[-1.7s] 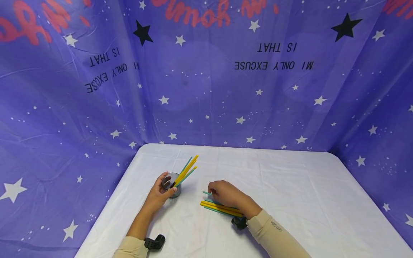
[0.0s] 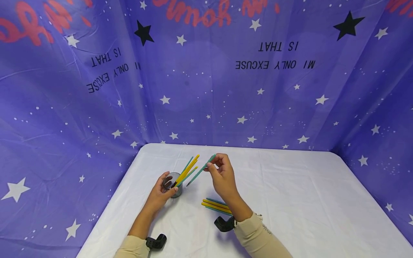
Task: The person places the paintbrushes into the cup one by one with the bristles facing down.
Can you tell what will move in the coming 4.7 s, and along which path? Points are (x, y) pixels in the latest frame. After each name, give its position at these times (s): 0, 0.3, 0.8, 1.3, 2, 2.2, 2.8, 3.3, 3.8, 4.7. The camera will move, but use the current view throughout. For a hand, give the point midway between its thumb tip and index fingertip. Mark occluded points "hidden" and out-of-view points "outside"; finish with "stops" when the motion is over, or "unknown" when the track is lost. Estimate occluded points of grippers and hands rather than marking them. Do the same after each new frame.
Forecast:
teal paintbrush: (199, 173) (195, 172) (188, 177) stops
teal paintbrush: (223, 204) (223, 204) (223, 204) (223, 204) (223, 204) (223, 204) (211, 200) (210, 199) (209, 183) (208, 185)
right hand: (209, 162) (207, 164) (196, 171) (190, 177) (201, 185) (206, 190) (213, 200) (212, 200) (209, 185) (209, 170)

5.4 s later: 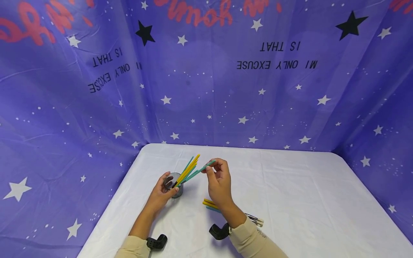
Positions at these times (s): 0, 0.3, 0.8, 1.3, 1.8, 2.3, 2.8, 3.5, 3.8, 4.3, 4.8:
teal paintbrush: (196, 173) (190, 177) (186, 179) stops
yellow paintbrush: (212, 203) (212, 203) (212, 203) (212, 203) (212, 203) (209, 201) (210, 201) (224, 195) (223, 192) (213, 185) (201, 176)
right hand: (208, 166) (202, 170) (192, 177) (191, 189) (205, 197) (211, 203) (211, 203) (211, 187) (211, 180) (212, 172) (212, 166)

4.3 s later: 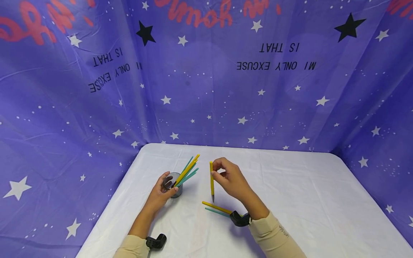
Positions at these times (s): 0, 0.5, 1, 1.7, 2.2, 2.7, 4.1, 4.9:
yellow paintbrush: (212, 184) (201, 175) (196, 173) (188, 177) stops
yellow paintbrush: (224, 210) (224, 210) (224, 210) (224, 210) (224, 210) (224, 210) (207, 190) (214, 183)
right hand: (211, 172) (212, 166) (209, 166) (195, 174) (196, 189) (203, 199) (206, 192) (211, 166)

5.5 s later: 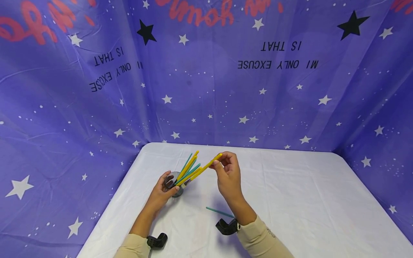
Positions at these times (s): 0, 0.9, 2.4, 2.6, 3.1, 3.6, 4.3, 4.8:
yellow paintbrush: (202, 170) (191, 176) (186, 179) stops
teal paintbrush: (226, 214) (226, 214) (209, 208) (209, 208) (209, 204) (209, 192) (206, 181) (197, 173)
right hand: (216, 159) (202, 170) (209, 211) (211, 210) (211, 205) (209, 193) (212, 167) (210, 166)

